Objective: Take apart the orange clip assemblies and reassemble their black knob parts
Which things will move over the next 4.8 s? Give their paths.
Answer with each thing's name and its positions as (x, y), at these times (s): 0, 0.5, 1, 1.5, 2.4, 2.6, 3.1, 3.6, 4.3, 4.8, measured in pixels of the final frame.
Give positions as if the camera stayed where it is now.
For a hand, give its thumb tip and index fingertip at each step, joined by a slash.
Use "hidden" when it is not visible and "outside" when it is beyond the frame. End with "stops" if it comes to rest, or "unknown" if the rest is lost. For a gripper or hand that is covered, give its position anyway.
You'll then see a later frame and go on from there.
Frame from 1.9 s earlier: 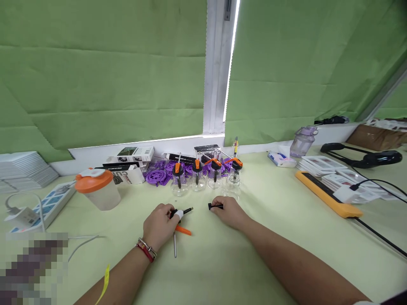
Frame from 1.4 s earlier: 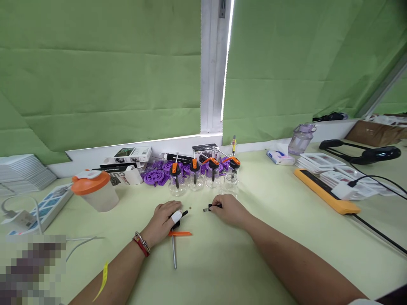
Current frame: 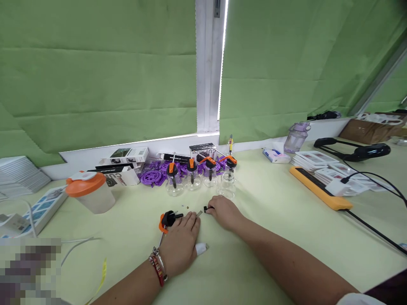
black knob cap with metal spout: (169, 219) (169, 219) (169, 219) (169, 219) (169, 219) (169, 219) (169, 219) (165, 217) (182, 242) (176, 262)
orange lever clip: (162, 226) (162, 226) (162, 226) (162, 226) (162, 226) (162, 226) (162, 226) (168, 234) (170, 263) (168, 253)
metal coil spring: (200, 212) (195, 218) (204, 199) (206, 205) stops
left hand: (206, 245)/(203, 221) (204, 245)/(200, 224) (214, 243)/(212, 223) (213, 244)/(211, 223) (215, 243)/(209, 218) unknown
right hand: (208, 210)/(210, 213) (200, 218)/(196, 222) (206, 202)/(201, 194) (209, 204)/(202, 199) (210, 201)/(203, 200) (210, 201)/(202, 201) (212, 203)/(203, 205) (206, 205)/(197, 204) (188, 247)/(185, 225) (188, 227)/(191, 224)

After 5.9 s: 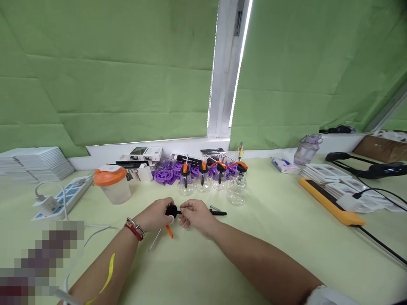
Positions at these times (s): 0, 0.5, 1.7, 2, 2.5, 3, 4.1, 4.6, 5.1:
black knob cap with metal spout: (172, 211) (188, 187) (141, 210) (144, 210) (148, 206) (149, 203) (143, 206) stops
orange lever clip: (169, 230) (165, 224) (168, 213) stops
clear glass jar: (237, 191) (237, 191) (237, 193) (253, 193) (265, 193) (259, 191) stops
black knob cap with metal spout: (242, 168) (242, 168) (242, 168) (242, 168) (242, 168) (242, 168) (199, 208) (180, 223) (182, 234)
orange lever clip: (242, 164) (242, 164) (242, 164) (242, 164) (242, 164) (242, 164) (200, 206) (189, 217) (194, 231)
clear glass jar: hidden hidden hidden (238, 181) (238, 181) (238, 181) hidden (184, 272) (182, 274)
black pump tube: hidden hidden hidden (239, 178) (239, 178) (239, 178) hidden (183, 262) (181, 272)
left hand: (170, 217)/(174, 211) (170, 215)/(167, 211) (144, 214)/(144, 211) (147, 212)/(146, 207) (150, 209)/(148, 206) (153, 205)/(149, 201) (214, 237)/(195, 191) (191, 225)/(192, 215) (191, 226)/(193, 226)
right hand: (180, 210)/(181, 210) (196, 190)/(198, 191) (232, 182)/(236, 174) (250, 187)/(250, 179) (265, 186)/(262, 176) (246, 171)/(251, 160) (195, 218)/(199, 207) (212, 200)/(214, 217) (212, 214)/(212, 226)

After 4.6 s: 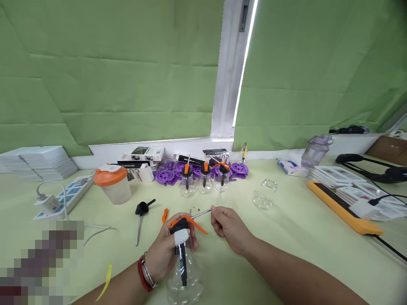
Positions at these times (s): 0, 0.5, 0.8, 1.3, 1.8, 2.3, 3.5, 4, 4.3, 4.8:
black knob cap with metal spout: (180, 226) (182, 238) (181, 237) (180, 236) (180, 235) (180, 235) (172, 233) (175, 223) (172, 220) (171, 220)
orange lever clip: (189, 221) (194, 236) (194, 235) (195, 233) (194, 232) (194, 232) (188, 228) (182, 209) (179, 202) (178, 202)
clear glass jar: (184, 278) (181, 278) (181, 279) (181, 276) (181, 276) (181, 276) (177, 278) (201, 234) (198, 224) (197, 225)
black pump tube: (183, 267) (181, 278) (180, 278) (180, 277) (180, 277) (180, 277) (177, 276) (197, 233) (196, 223) (194, 225)
left hand: (191, 231)/(192, 220) (191, 230)/(194, 231) (190, 229)/(193, 229) (189, 227)/(193, 227) (189, 226)/(193, 226) (189, 227)/(193, 228) (180, 225)/(187, 222) (179, 213)/(180, 219) (175, 209)/(177, 215) (174, 208)/(175, 215)
right hand: (214, 204)/(215, 221) (213, 219)/(213, 231) (213, 215)/(215, 228) (215, 214)/(216, 225) (215, 213)/(217, 225) (215, 218)/(215, 218) (203, 209)/(201, 214) (211, 239)/(204, 223) (212, 237)/(209, 205) (212, 232)/(206, 209)

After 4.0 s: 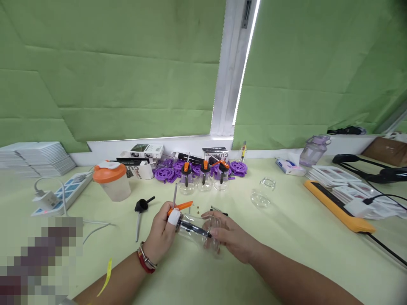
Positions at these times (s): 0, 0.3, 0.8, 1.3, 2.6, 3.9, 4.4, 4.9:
black knob cap with metal spout: (175, 220) (172, 217) (171, 217) (170, 215) (175, 219) (187, 227) stops
orange lever clip: (181, 207) (179, 199) (178, 200) (175, 197) (177, 201) (194, 250) stops
clear glass jar: (200, 231) (197, 221) (196, 222) (198, 220) (253, 189) stops
black pump tube: (196, 230) (195, 221) (194, 222) (193, 217) (199, 214) (204, 227) stops
left hand: (179, 210)/(180, 216) (175, 206)/(176, 213) (174, 205)/(175, 212) (171, 202)/(173, 210) (175, 209)/(180, 214) (195, 232)/(192, 230) stops
right hand: (210, 236)/(204, 220) (211, 234)/(208, 203) (211, 229)/(205, 206) (214, 236)/(207, 213) (248, 196)/(263, 183) (209, 228)/(205, 219) (204, 227)/(201, 223) (205, 226)/(201, 224)

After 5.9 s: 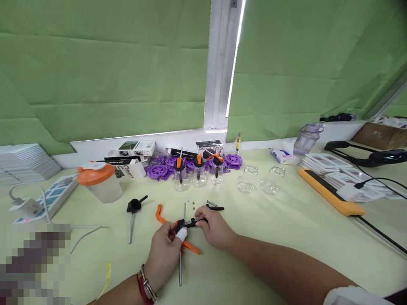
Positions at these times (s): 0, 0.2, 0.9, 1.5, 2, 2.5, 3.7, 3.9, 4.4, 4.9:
black knob cap with metal spout: (181, 225) (181, 225) (180, 224) (184, 223) (189, 231) stops
orange lever clip: (189, 247) (189, 246) (189, 246) (190, 247) (196, 252) stops
black pump tube: (198, 221) (199, 221) (199, 221) (209, 223) (219, 218) (222, 215) (218, 217) stops
metal coil spring: hidden hidden hidden hidden hidden (210, 219) (196, 212) (202, 199) (210, 201) (212, 200)
left hand: (188, 226)/(185, 229) (188, 227)/(185, 230) (188, 227)/(185, 230) (188, 227)/(180, 213) (193, 237)/(186, 232) (189, 239)/(187, 230) (185, 241)/(183, 234) (184, 241)/(183, 235) (187, 241)/(184, 233) (188, 241)/(184, 233)
right hand: (200, 222)/(197, 220) (200, 222)/(196, 219) (200, 222)/(196, 219) (209, 222)/(208, 222) (216, 218)/(216, 219) (220, 216)/(219, 219) (200, 213)/(194, 213) (203, 200)/(200, 199) (208, 197)/(208, 194) (212, 195)/(211, 193)

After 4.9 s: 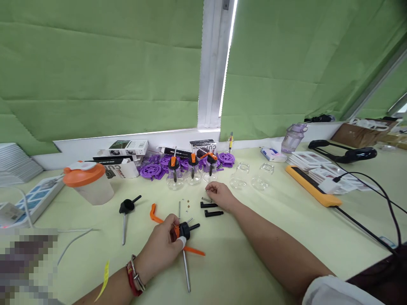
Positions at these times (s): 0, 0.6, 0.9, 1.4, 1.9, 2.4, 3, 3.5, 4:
orange lever clip: (191, 250) (191, 250) (193, 248) (194, 249) (194, 248) (194, 248) (194, 247) (193, 248) (189, 240)
left hand: (183, 238)/(180, 231) (182, 238)/(179, 231) (182, 239)/(180, 234) (177, 245)/(179, 238) (177, 244)/(179, 237) (178, 243)/(179, 237) (179, 242)/(180, 237) (181, 239)/(181, 234) (180, 225)/(183, 225)
right hand: (207, 192)/(205, 191) (200, 211)/(195, 199) (201, 208)/(197, 195) (187, 208)/(183, 204) (191, 205)/(187, 206) (186, 210)/(187, 214) (189, 205)/(185, 207) (199, 232)/(191, 222) (200, 227)/(199, 225)

